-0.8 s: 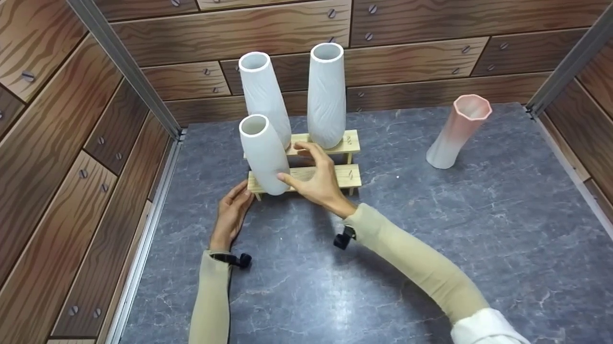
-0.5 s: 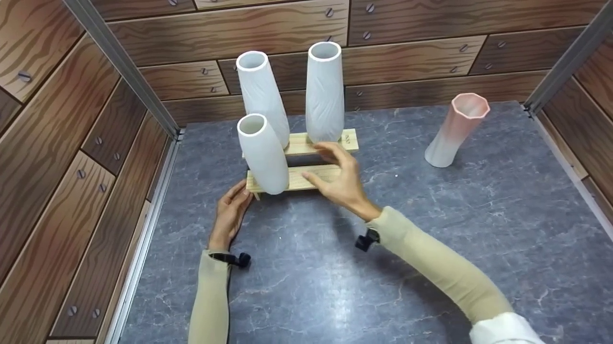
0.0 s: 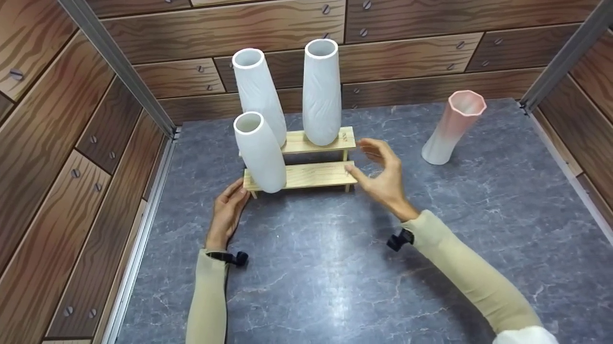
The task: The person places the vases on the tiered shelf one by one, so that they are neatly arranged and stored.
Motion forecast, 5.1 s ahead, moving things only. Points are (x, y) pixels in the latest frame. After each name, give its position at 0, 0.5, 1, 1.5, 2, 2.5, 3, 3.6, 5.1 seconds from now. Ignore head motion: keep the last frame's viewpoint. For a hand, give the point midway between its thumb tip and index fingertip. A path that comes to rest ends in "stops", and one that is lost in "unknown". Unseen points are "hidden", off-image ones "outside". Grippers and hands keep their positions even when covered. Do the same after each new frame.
pink and white faceted vase: (451, 127) (451, 127) (451, 127) (451, 127) (451, 127) (451, 127) (452, 127) (452, 128) (404, 138)
right hand: (361, 158) (414, 154) (454, 152) (464, 148) (457, 138) (453, 133) (448, 131) (449, 131) (405, 145)

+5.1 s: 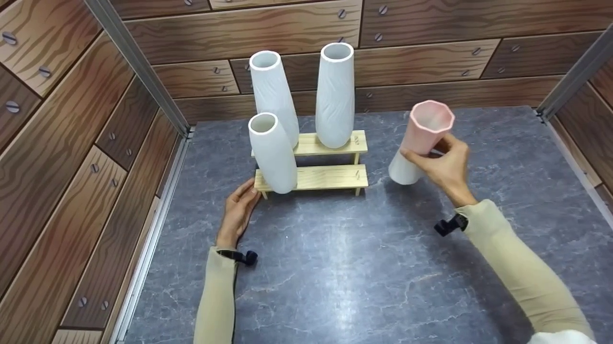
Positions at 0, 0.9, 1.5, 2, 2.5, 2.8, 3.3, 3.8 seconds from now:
pink and white faceted vase: (419, 142) (377, 149) (354, 150) (343, 151) (338, 150) stops
right hand: (418, 150) (378, 156) (356, 157) (345, 156) (339, 155) stops

